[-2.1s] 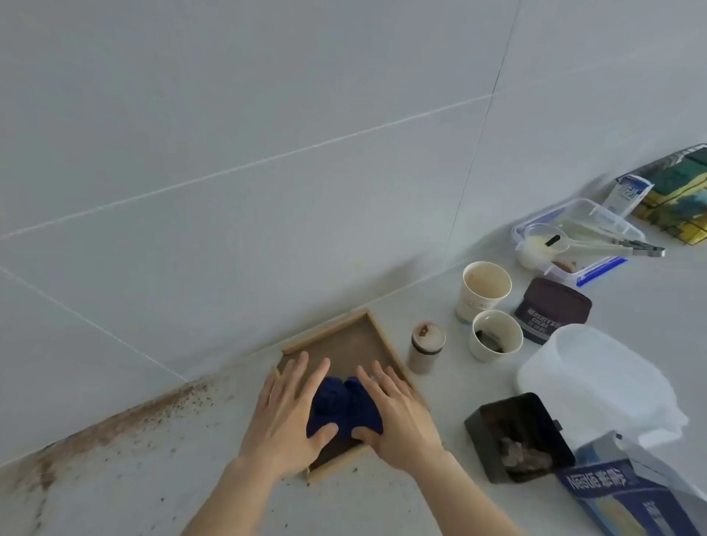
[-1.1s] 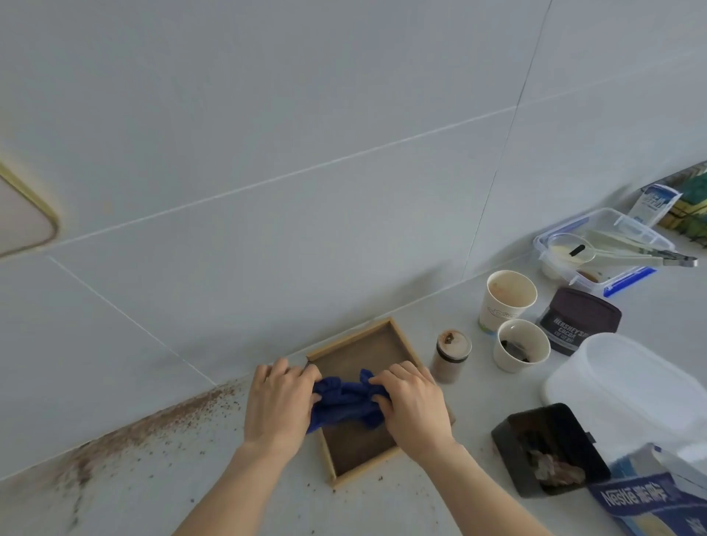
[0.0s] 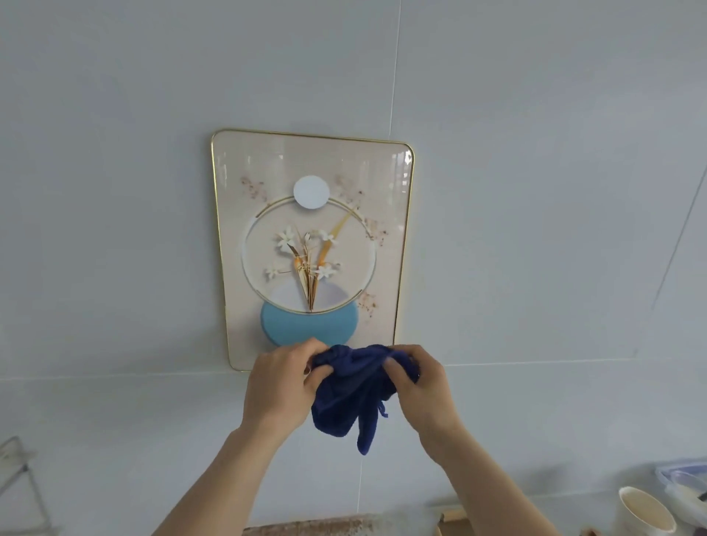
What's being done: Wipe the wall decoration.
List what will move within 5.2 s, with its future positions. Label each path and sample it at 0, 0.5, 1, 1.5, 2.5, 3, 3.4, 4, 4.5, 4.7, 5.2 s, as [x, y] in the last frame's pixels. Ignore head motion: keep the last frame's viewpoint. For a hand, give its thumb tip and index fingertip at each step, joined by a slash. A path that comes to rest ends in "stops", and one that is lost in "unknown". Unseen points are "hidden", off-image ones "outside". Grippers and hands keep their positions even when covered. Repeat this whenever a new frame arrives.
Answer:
dark blue rag: [356, 389] [364, 369] [373, 287] [376, 311] [385, 335] [398, 281] [375, 230] [386, 238] [377, 243] [366, 232] [395, 274]
left hand: [325, 361]/[324, 358] [355, 334]/[365, 320] [336, 290]/[337, 255] [336, 292]/[337, 255] [343, 293]/[335, 256] [350, 272]/[339, 231] [345, 259]/[328, 217] stops
right hand: [392, 365]/[384, 361] [373, 327]/[368, 325] [368, 301]/[362, 273] [371, 322]/[347, 308] [394, 355]/[367, 337] [404, 259]/[413, 237] [363, 244]/[367, 220] [382, 247]/[378, 233] [383, 257]/[372, 247] [372, 245]/[362, 235] [400, 287]/[390, 274]

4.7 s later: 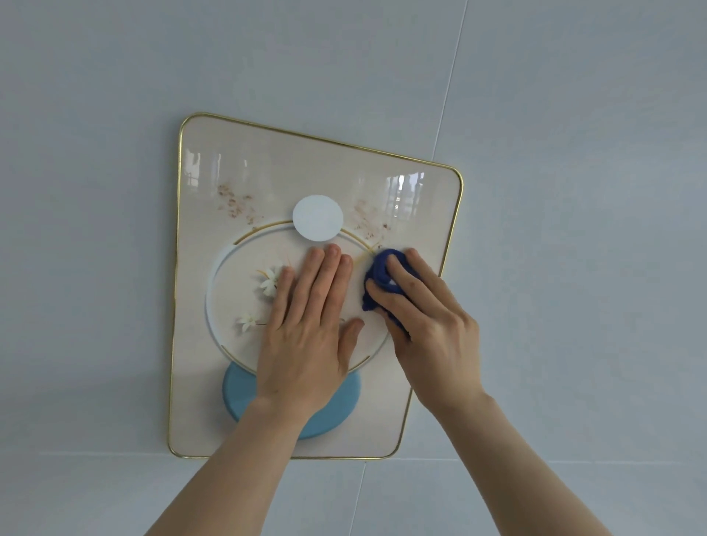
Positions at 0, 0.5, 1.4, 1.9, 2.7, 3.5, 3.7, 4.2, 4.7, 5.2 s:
dark blue rag: [388, 281] [421, 342] [373, 210] [397, 196] [366, 242] [348, 257] [277, 228] [249, 210] [229, 188] [252, 188]
left hand: [353, 312]/[335, 256] [353, 311]/[334, 251] [358, 311]/[316, 213] [361, 311]/[319, 213] [361, 309]/[316, 213] [304, 280]/[227, 186] [262, 296]/[161, 188] [254, 300]/[167, 195] stops
right hand: [392, 298]/[380, 283] [423, 359]/[413, 341] [373, 217]/[374, 192] [391, 206]/[391, 181] [371, 257]/[359, 248] [339, 267]/[339, 239] [271, 245]/[268, 218] [252, 225]/[238, 202] [224, 205]/[217, 180] [260, 211]/[238, 177]

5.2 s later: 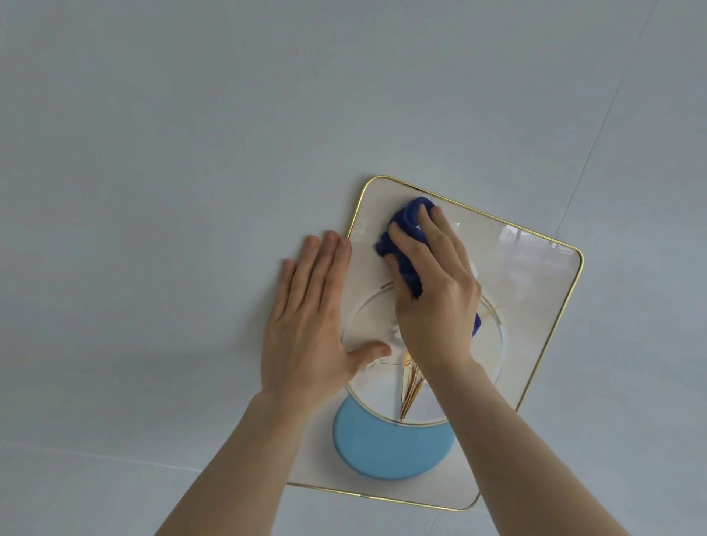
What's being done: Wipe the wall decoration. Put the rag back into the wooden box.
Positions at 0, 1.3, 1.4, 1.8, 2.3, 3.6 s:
dark blue rag: [407, 242] [473, 472] outside outside outside outside
left hand: [387, 342]/[332, 236] [401, 400]/[386, 318] [424, 446]/[414, 366] [490, 517]/[490, 496] outside outside
right hand: [406, 262]/[398, 231] [436, 429]/[432, 408] [449, 472]/[462, 450] outside/[524, 506] outside outside

